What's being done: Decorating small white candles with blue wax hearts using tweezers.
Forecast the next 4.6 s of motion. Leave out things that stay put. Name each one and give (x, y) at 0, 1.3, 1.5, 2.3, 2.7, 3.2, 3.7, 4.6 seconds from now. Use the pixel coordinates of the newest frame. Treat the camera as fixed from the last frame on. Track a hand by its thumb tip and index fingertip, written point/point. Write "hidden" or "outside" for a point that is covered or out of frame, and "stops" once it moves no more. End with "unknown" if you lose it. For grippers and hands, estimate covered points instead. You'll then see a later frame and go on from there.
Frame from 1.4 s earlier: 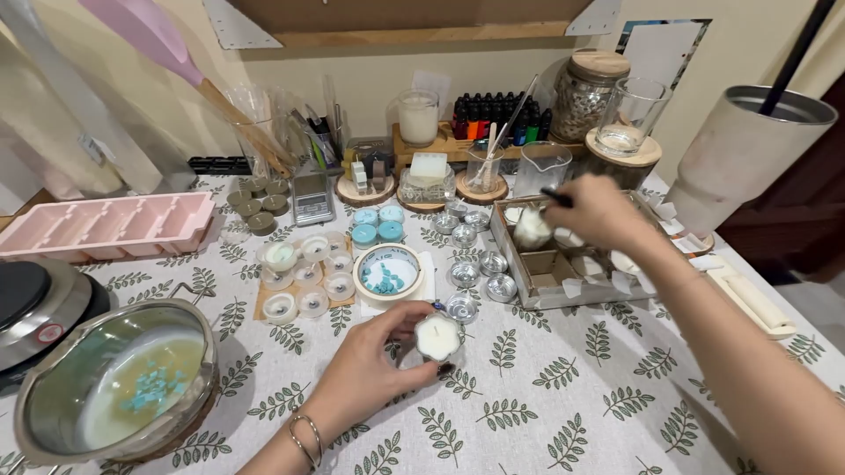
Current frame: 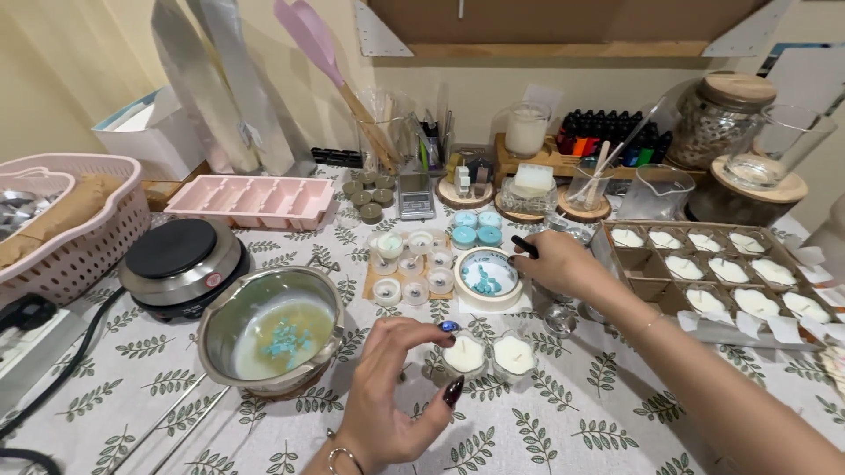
black tweezers: (524, 247) (527, 248) (524, 257) (510, 261) (498, 276) (503, 268) (496, 276) (504, 269)
right hand: (518, 263)/(521, 259) (522, 257)/(519, 250) (521, 264)/(517, 258) (508, 267)/(498, 257) (498, 284)/(487, 275) (506, 279)/(494, 267) (493, 288)/(482, 281) (504, 275)/(498, 266)

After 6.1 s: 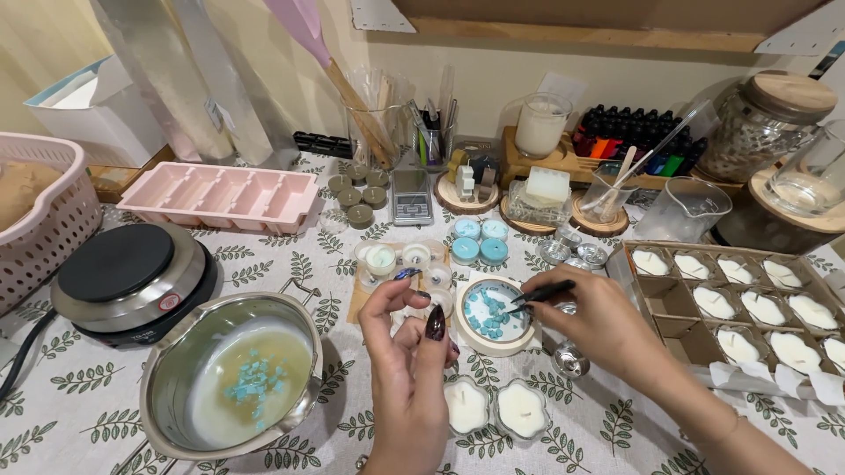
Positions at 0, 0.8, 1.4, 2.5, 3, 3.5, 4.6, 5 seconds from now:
black tweezers: (537, 296) (517, 316) (521, 308) (269, 344) (267, 353) (264, 368) (262, 375) (257, 375)
blue wax flower-like piece: hidden hidden hidden (215, 387) (225, 390) (213, 413) stops
left hand: (434, 333)/(405, 283) (432, 332)/(405, 286) (433, 333)/(404, 285) (429, 383)/(425, 346) (443, 384)/(430, 337) (448, 373)/(432, 333) (447, 358)/(422, 307) (444, 360)/(422, 309)
right hand: (532, 309)/(522, 290) (506, 329)/(495, 307) (514, 320)/(507, 305) (264, 364)/(258, 343) (257, 376)/(256, 348) (254, 395)/(249, 364) (261, 401)/(248, 376) (258, 399)/(243, 374)

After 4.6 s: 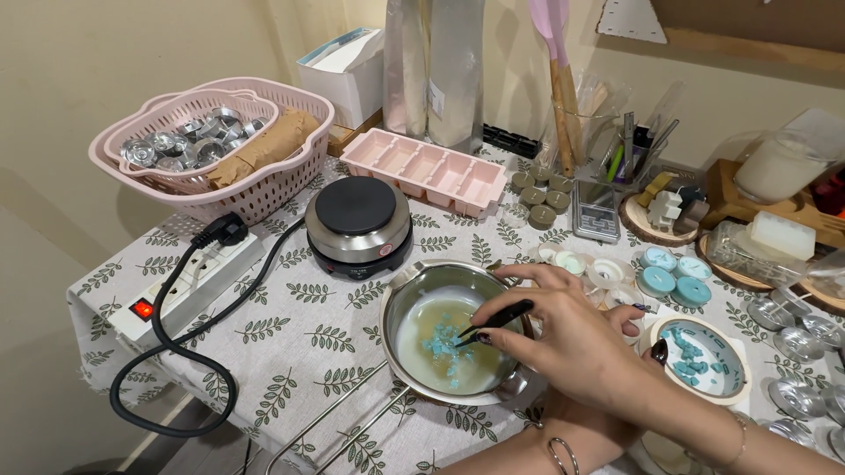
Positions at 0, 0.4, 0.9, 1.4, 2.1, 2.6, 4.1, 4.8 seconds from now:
black tweezers: (494, 322) (493, 320) (491, 320) (531, 305) outside (723, 474) (786, 375) (765, 379)
blue wax flower-like piece: (456, 343) (458, 339) (458, 340) (482, 322) (652, 445) (638, 447) stops
left hand: (654, 369)/(632, 312) (653, 369)/(633, 314) (650, 368)/(630, 314) (644, 378)/(634, 328) (630, 344)/(623, 318) stops
right hand: (491, 343)/(481, 319) (492, 340)/(479, 315) (487, 340)/(479, 317) (530, 326)/(519, 302) outside/(736, 468) outside/(707, 466) (775, 390)/(771, 370) (748, 390)/(744, 368)

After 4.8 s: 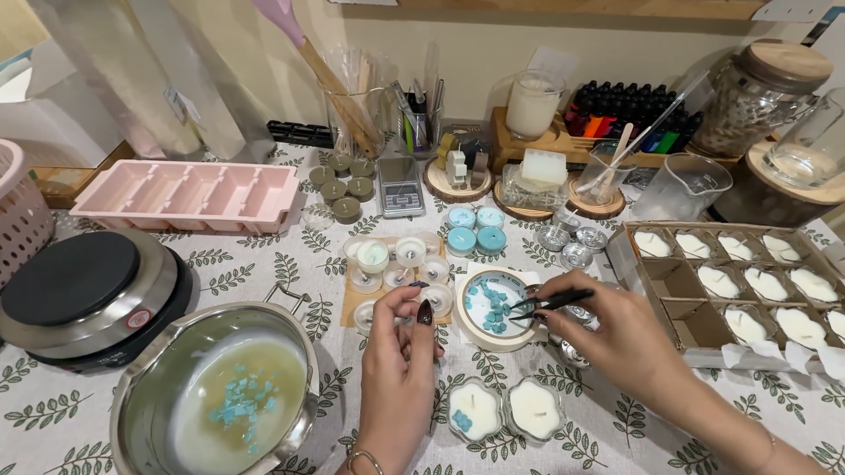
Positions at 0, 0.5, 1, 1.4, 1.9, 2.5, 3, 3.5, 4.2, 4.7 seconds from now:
black tweezers: (551, 302) (548, 301) (560, 285) (546, 303) (538, 298) (524, 274) (189, 422) (191, 408) (198, 405) (409, 351)
blue wax heart: hidden hidden hidden hidden (517, 309) (467, 295) (195, 447) (205, 432) (210, 431) (338, 380)
left hand: (429, 319)/(420, 292) (429, 319)/(420, 292) (429, 320)/(420, 292) (429, 322)/(421, 292) (429, 323)/(419, 293) (427, 324)/(418, 299) (434, 337)/(427, 310) (443, 348)/(426, 311) (443, 353)/(427, 315) (427, 337)/(421, 313)
right hand: (540, 317)/(536, 297) (543, 316)/(535, 297) (554, 300)/(553, 283) (544, 322)/(529, 295) (533, 316)/(522, 290) (520, 302)/(500, 270) (200, 447)/(169, 420) (200, 433)/(175, 409) (203, 433)/(181, 407) (402, 398)/(370, 346)

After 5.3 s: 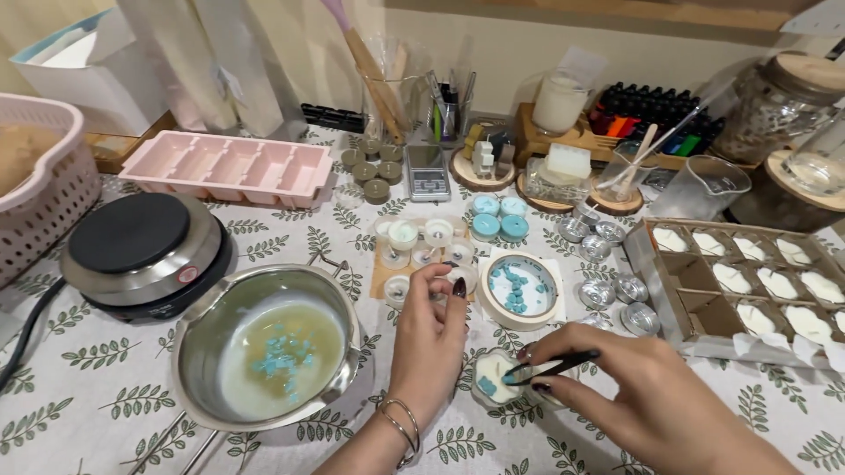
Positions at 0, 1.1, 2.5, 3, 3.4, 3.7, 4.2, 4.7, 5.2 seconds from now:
black tweezers: (552, 365) (555, 361) (553, 265) (569, 259) (559, 273) (565, 268) (554, 251) (554, 259) (558, 253)
right hand: (551, 394)/(541, 369) (563, 375)/(555, 348) (547, 279)/(544, 265) (562, 270)/(565, 258) (549, 287)/(553, 274) (554, 279)/(558, 269) (544, 264)/(543, 252) (545, 269)/(551, 259) (553, 266)/(552, 255)

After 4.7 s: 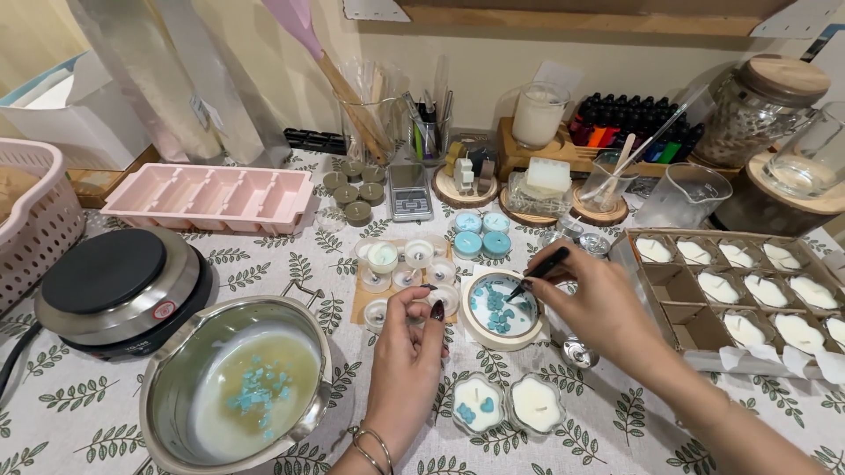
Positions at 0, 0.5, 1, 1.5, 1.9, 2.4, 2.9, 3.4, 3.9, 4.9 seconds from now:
black tweezers: (537, 273) (541, 267) (542, 264) (291, 327) (270, 342) (266, 349) (290, 323) (537, 349) (513, 364) (576, 293)
small blue wax heart: hidden (512, 291) (508, 289) (285, 360) (281, 368) (281, 376) (289, 353) (489, 373) (473, 384) (467, 388)
left hand: (440, 314)/(429, 296) (440, 313)/(429, 296) (440, 319)/(427, 295) (445, 328)/(432, 303) (445, 337)/(432, 303) (447, 337)/(438, 306) (445, 329)/(436, 304) stops
right hand: (528, 284)/(534, 273) (536, 281)/(535, 269) (536, 278)/(539, 266) (290, 352)/(286, 324) (269, 365)/(265, 341) (266, 371)/(263, 344) (286, 349)/(282, 325) (532, 374)/(527, 343) (504, 391)/(497, 364) (562, 317)/(562, 292)

